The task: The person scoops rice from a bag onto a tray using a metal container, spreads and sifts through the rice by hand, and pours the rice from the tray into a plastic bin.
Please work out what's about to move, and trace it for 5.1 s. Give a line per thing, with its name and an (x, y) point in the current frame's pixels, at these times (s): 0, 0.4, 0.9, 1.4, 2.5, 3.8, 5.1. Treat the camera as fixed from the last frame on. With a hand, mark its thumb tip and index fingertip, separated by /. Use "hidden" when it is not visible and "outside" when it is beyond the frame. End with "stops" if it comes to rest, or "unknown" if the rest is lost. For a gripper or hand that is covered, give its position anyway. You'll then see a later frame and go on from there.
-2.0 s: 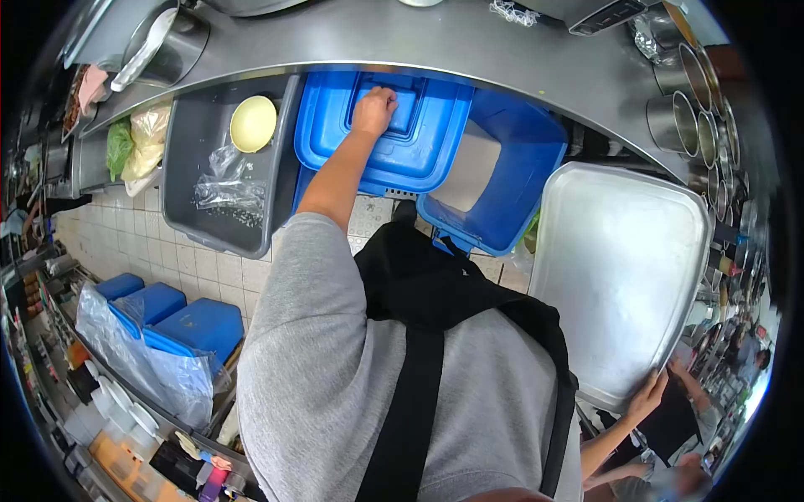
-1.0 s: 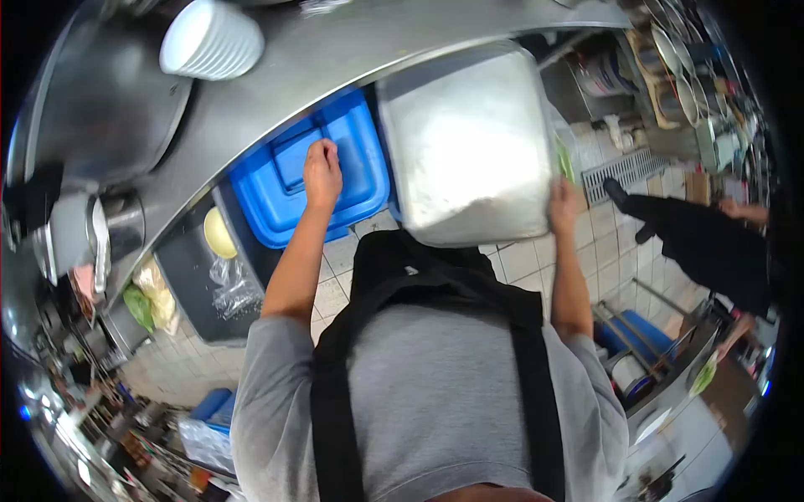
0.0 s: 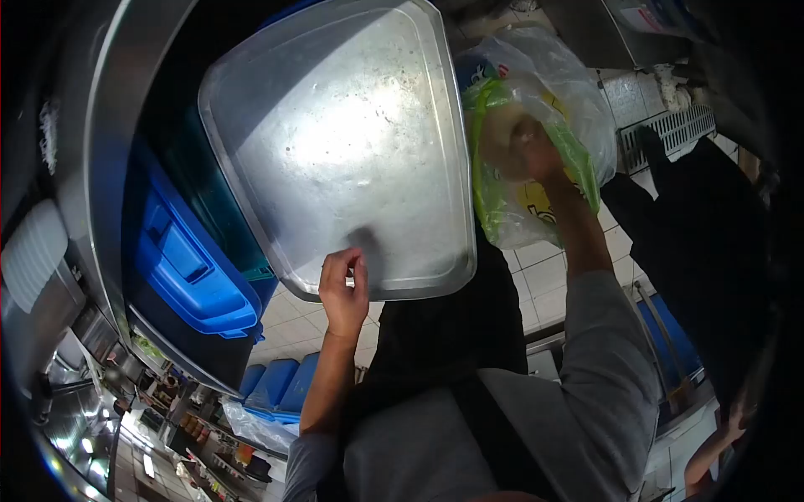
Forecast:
large rectangular metal tray: (345, 148) (345, 148) (345, 148) (345, 148) (351, 166) (349, 172) (346, 173)
metal scooping cup: (518, 136) (523, 151) (505, 124) (519, 136) (318, 171) (526, 123) (486, 195)
left hand: (360, 260)/(358, 251) (344, 271)/(341, 263) (350, 291)/(351, 286) (352, 322)/(353, 315) (316, 290)/(330, 296) (315, 290)/(331, 289) (317, 292)/(332, 303)
right hand: (516, 144)/(518, 130) (513, 138)/(542, 139) (499, 109)/(510, 110) (540, 146)/(539, 135) (381, 171)/(298, 141) (509, 124)/(520, 110) (524, 222)/(525, 171)

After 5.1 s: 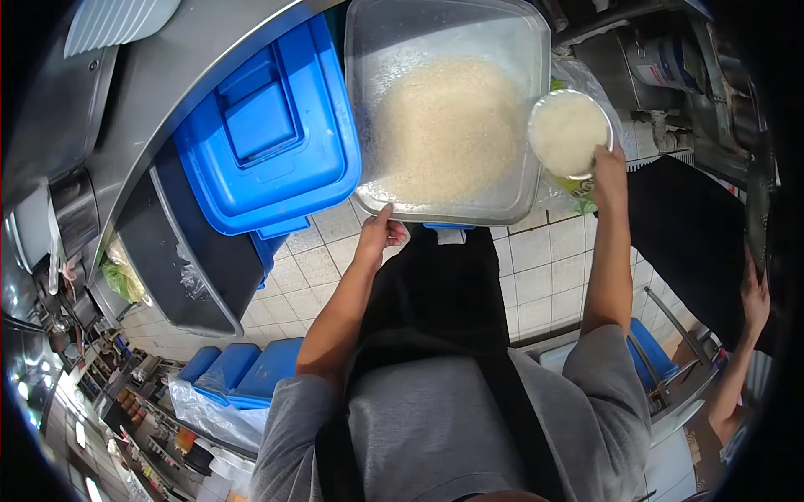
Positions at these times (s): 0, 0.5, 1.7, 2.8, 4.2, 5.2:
large rectangular metal tray: (447, 110) (445, 113) (452, 106) (452, 109) (446, 112) (541, 171)
metal scooping cup: (570, 133) (503, 57) (554, 142) (588, 149) (572, 159) hidden
left hand: (390, 206)/(399, 223) (387, 205)/(398, 225) (386, 205)/(395, 209) (387, 205)/(397, 226) (362, 200)/(357, 193) (420, 258)/(436, 253)
right hand: (595, 148)/(593, 124) (541, 88)/(519, 50) (538, 136)/(543, 128) (609, 166)/(607, 141) (589, 160)/(593, 138) (651, 249)/(636, 235)

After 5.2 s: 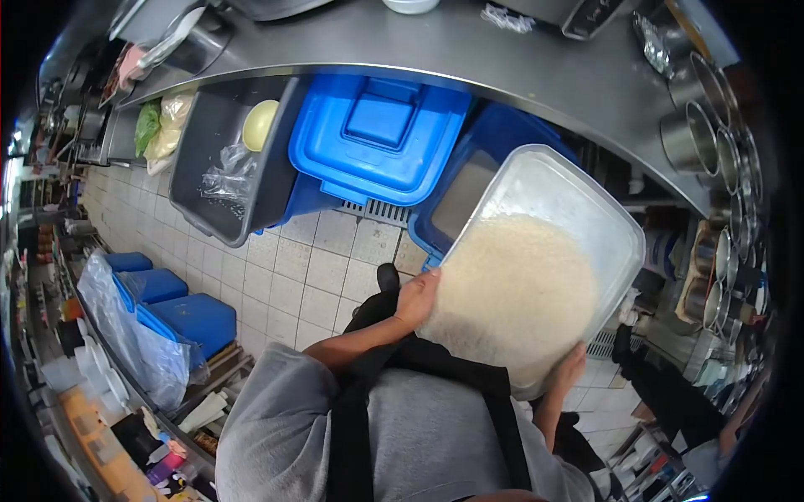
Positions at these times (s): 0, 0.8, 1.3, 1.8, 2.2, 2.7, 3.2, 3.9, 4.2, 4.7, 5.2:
large rectangular metal tray: (528, 270) (369, 185) (354, 156) (314, 162) (321, 155) (332, 151) (326, 148) (334, 149) (331, 149) (310, 150) (311, 149)
left hand: (433, 268)/(438, 277) (250, 225)/(275, 224) (241, 201)/(268, 196) (227, 215)/(251, 197) (227, 219)/(247, 200) (231, 220)/(256, 209) (234, 215)/(259, 207) stops
right hand: (583, 345)/(575, 338) (510, 200)/(501, 202) (490, 156)/(487, 156) (501, 155)/(514, 138) (412, 74)/(392, 64) (353, 67)/(346, 64) (349, 62)/(336, 52) (409, 117)/(397, 118) (375, 91)/(361, 90) (301, 125)/(285, 123) (267, 160)/(254, 150)

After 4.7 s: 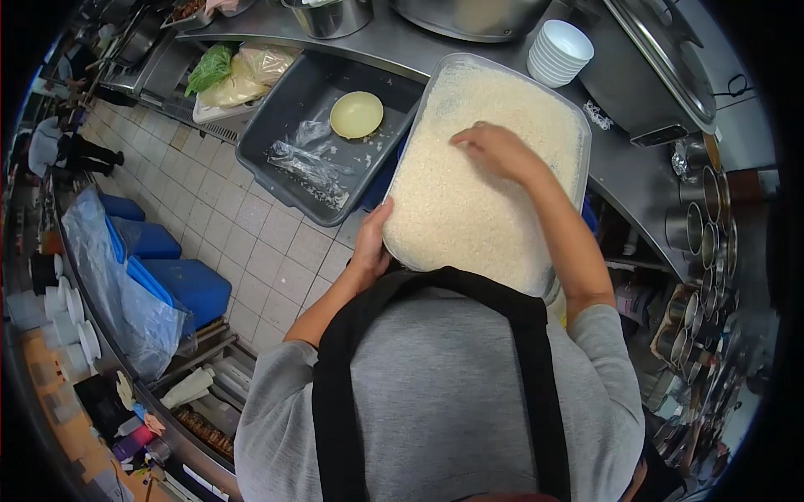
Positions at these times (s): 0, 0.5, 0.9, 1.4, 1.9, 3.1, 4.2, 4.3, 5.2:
large rectangular metal tray: (486, 173) (487, 173) (490, 175) (496, 180) (497, 182) stops
right hand: (477, 149)/(459, 139) (450, 166)/(433, 151) (528, 139)/(516, 124) (542, 153)/(531, 144) (536, 148)/(522, 137) (531, 196)/(518, 184) (556, 191)/(545, 179) (553, 252)/(541, 244) (468, 230)/(460, 218)

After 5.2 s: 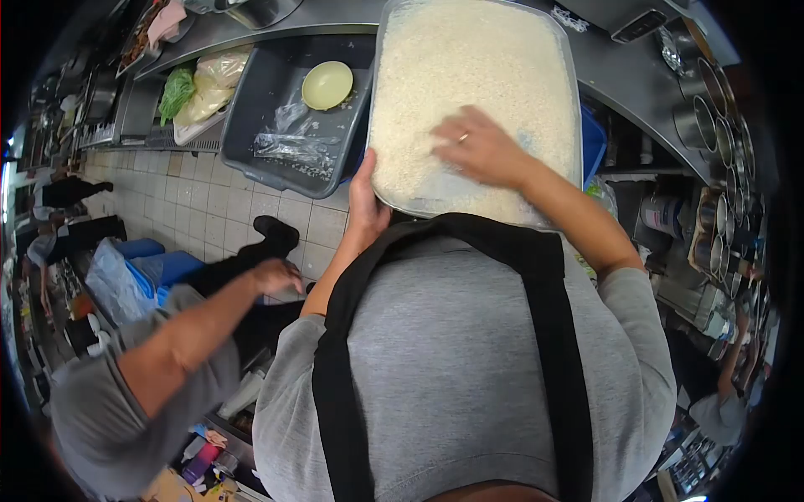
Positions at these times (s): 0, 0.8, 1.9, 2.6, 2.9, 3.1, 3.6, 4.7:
large rectangular metal tray: (475, 108) (474, 111) (551, 228) (570, 226) (570, 199) (571, 189) (604, 212) (531, 167)
left hand: (369, 151)/(391, 142) (368, 149)/(392, 145) (475, 255)/(480, 259) (519, 243)/(520, 255) (515, 216)/(524, 225) (524, 213)/(528, 225) (563, 243)/(564, 246) (460, 170)/(454, 170)
right hand: (455, 161)/(442, 151) (587, 128)/(596, 115) (608, 296)/(603, 294) (634, 248)/(633, 253) (634, 179)/(633, 182) (627, 150)/(627, 151) (677, 193)/(670, 183) (558, 225)/(565, 221)

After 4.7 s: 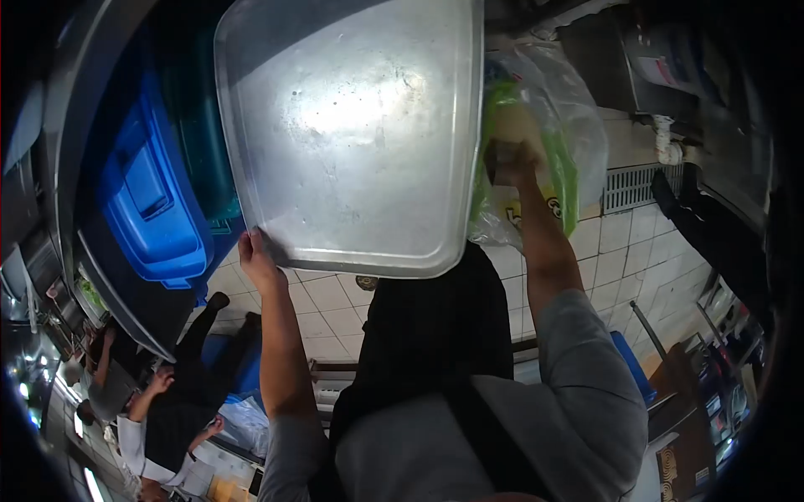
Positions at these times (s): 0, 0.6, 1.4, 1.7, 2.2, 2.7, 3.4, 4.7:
large rectangular metal tray: (354, 128) (349, 134) (318, 146) stops
metal scooping cup: (507, 162) (518, 131) (522, 155) (545, 179) (496, 154) (329, 101) (172, 117) (487, 215)
left hand: (254, 231)/(255, 228) (256, 229)/(260, 227) outside unknown
right hand: (492, 156)/(504, 138) (520, 137)/(518, 121) (540, 170)/(543, 155) (558, 205)/(553, 193) (527, 188)/(532, 149) (377, 90)/(319, 31) (244, 60)/(88, 27) (554, 256)/(560, 177)

